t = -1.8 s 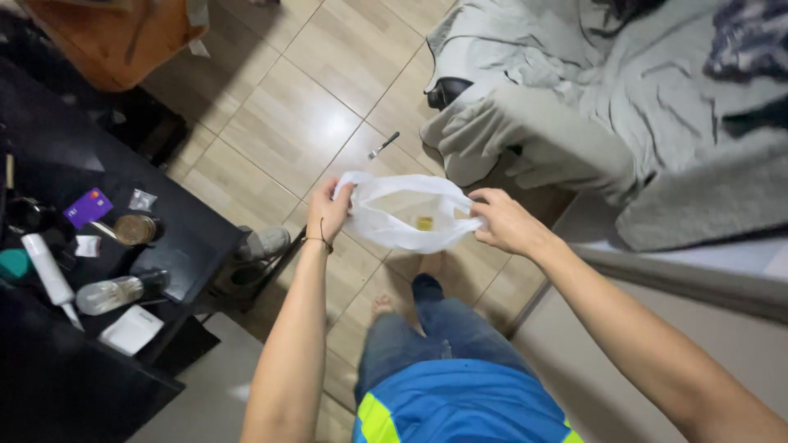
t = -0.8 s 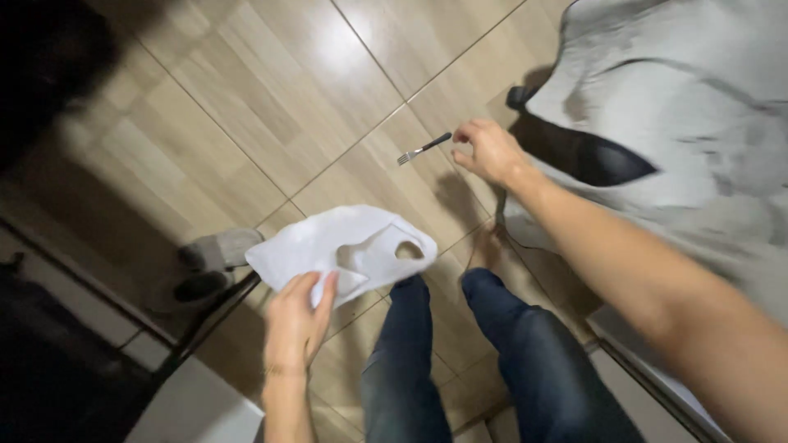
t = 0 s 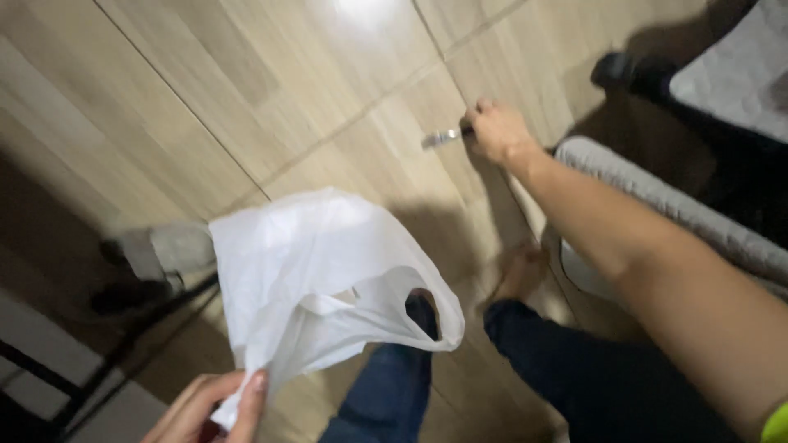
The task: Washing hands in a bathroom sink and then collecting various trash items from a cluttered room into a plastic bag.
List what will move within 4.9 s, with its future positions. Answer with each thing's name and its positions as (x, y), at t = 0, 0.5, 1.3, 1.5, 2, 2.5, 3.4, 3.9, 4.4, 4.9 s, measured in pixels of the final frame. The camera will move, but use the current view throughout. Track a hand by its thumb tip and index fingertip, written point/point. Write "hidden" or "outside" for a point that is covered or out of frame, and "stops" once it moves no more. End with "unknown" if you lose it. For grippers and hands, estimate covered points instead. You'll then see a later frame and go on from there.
white plastic bag: (326, 285) (320, 269) (351, 256) (323, 328) hidden hidden hidden hidden hidden hidden
black-handled fork: (458, 133) (478, 157) (502, 119) (576, 63) hidden hidden hidden hidden hidden hidden
left hand: (256, 368)/(247, 374) (275, 322)/(259, 321) (278, 334)/(263, 334) (235, 420)/(216, 409) unknown
right hand: (475, 140)/(469, 125) (490, 162)/(497, 154) (496, 122)/(511, 125) (584, 49)/(599, 59) unknown

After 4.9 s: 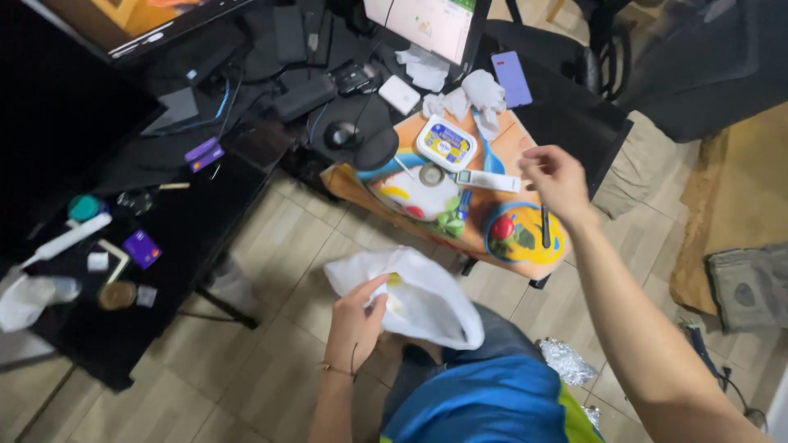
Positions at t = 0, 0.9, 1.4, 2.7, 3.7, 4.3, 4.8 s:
white plastic bag: (409, 295) (338, 232) (332, 278) (322, 185) (343, 306) (382, 293) (384, 237)
small crumpled white tissue: (432, 106) (446, 76) hidden hidden hidden hidden hidden
left hand: (386, 294)/(387, 274) (296, 237)/(301, 225) (293, 267)/(300, 248) (307, 210)/(309, 202) (350, 268)/(361, 244) (372, 270)/(384, 258) (368, 254)/(365, 224)
right hand: (528, 159)/(528, 153) (439, 85)/(446, 73) (321, 269)/(316, 268) (425, 90)/(414, 81) (370, 282)/(362, 263) (499, 169)/(497, 167) (465, 115)/(472, 99)

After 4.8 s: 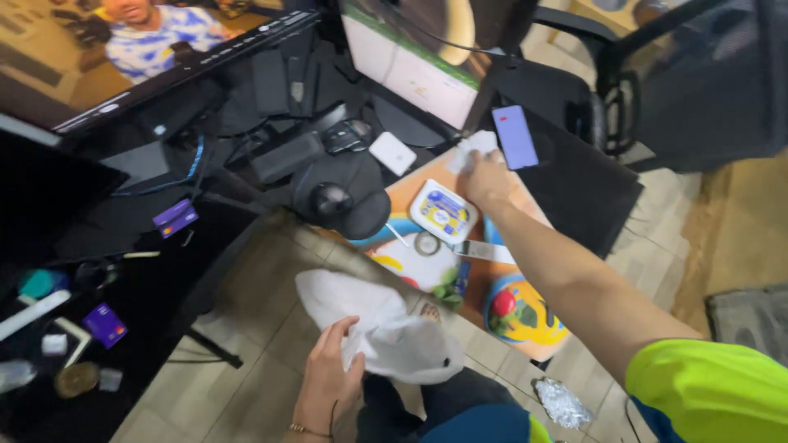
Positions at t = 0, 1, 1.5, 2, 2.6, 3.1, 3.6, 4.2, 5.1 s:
white plastic bag: (379, 330) outside outside outside outside outside (454, 377) (446, 361) (439, 355)
large wad of white tissues: (475, 150) (327, 428) hidden hidden hidden hidden hidden hidden hidden
small white paper scrap: hidden hidden hidden hidden (468, 301) (468, 301) (468, 301) (460, 285) hidden
left hand: (362, 352)/(358, 315) outside/(267, 412) outside outside outside (491, 435)/(478, 437) (438, 368)/(425, 369) (436, 346)/(433, 340) (443, 327)/(440, 316)
right hand: (468, 170)/(476, 152) (341, 437)/(339, 412) (318, 406)/(310, 379) outside outside outside (490, 424)/(487, 405) (458, 304)/(459, 294) (449, 349)/(449, 343)

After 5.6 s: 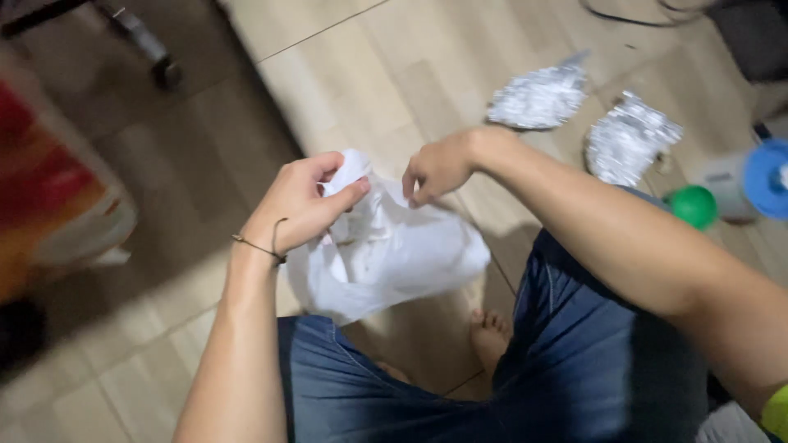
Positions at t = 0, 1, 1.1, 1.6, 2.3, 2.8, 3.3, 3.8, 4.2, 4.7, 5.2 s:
white plastic bag: (384, 244) (437, 113) (431, 109) (429, 87) (434, 93) (431, 89) (427, 101) (420, 112) (427, 106) (438, 108) (430, 105)
crumpled aluminum foil: (538, 97) (538, 97) (524, 102) (530, 100) (503, 156) (483, 156) (595, 33) (397, 154) (414, 129) (423, 137) (418, 135)
crumpled aluminum foil: (630, 139) (630, 139) (630, 139) (630, 139) (630, 139) (630, 139) (630, 139) (630, 139) (630, 139) (625, 152) (541, 179)
left hand: (366, 185)/(358, 182) (455, 39)/(437, 43) (444, 29)/(427, 27) (420, 56)/(408, 39) (416, 72)/(394, 67) (423, 67)/(402, 63) (442, 29)/(421, 42) (441, 25)/(427, 40) (435, 35)/(419, 36) (445, 43)/(424, 42) (432, 39)/(411, 38)
right hand: (417, 200)/(410, 193) (555, 148)/(568, 117) (530, 123)/(565, 82) (485, 145)/(506, 117) (523, 162)/(532, 169) (487, 171)/(493, 115) (562, 71)/(575, 45) (420, 163)/(418, 144) (565, 102)/(552, 86) (589, 206)/(603, 193) (560, 190)/(568, 193)

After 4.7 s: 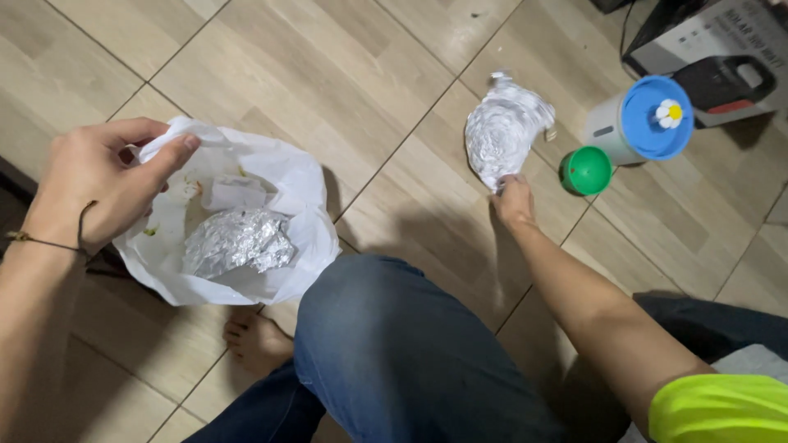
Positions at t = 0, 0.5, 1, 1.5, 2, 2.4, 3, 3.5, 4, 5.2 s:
white plastic bag: (232, 215) (217, 219) (205, 219) (204, 213) (214, 208) (175, 163) hidden hidden hidden hidden
crumpled aluminum foil: (240, 242) (230, 245) (215, 242) (204, 245) hidden hidden hidden hidden hidden hidden
crumpled aluminum foil: (505, 132) (434, 185) (448, 183) (353, 102) (267, 232) (224, 200) outside hidden hidden hidden
left hand: (193, 146)/(178, 142) (168, 151)/(152, 148) (164, 151)/(153, 149) (159, 126)/(152, 124) (168, 118)/(157, 117) (186, 115)/(178, 105) unknown
right hand: (489, 197)/(499, 179) (456, 192)/(466, 190) (442, 194)/(466, 164) (343, 126)/(361, 88) (276, 229)/(273, 198) (220, 165)/(222, 148) unknown

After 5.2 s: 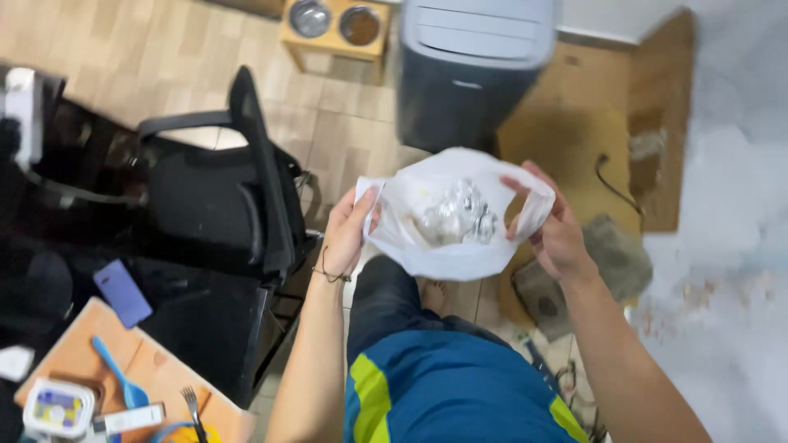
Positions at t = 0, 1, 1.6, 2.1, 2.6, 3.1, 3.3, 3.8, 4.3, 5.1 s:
white plastic bag: (453, 215) outside outside outside outside outside (125, 1) outside (104, 1) (140, 71)
crumpled aluminum foil: (456, 214) outside outside hidden hidden hidden hidden hidden hidden hidden
black mesh-back office chair: (228, 191) (228, 191) (228, 191) (228, 191) (228, 191) (243, 177) (244, 181) (284, 133) (198, 59) (198, 59)
left hand: (371, 195)/(382, 198) outside outside outside (145, 42)/(136, 65) (293, 137)/(320, 148) (296, 142)/(302, 153) (366, 97)/(373, 101) (153, 16)/(159, 32) (132, 53)/(144, 69)
right hand: (527, 214)/(527, 172) outside outside outside outside outside outside outside outside/(51, 12) (90, 52)/(103, 73)

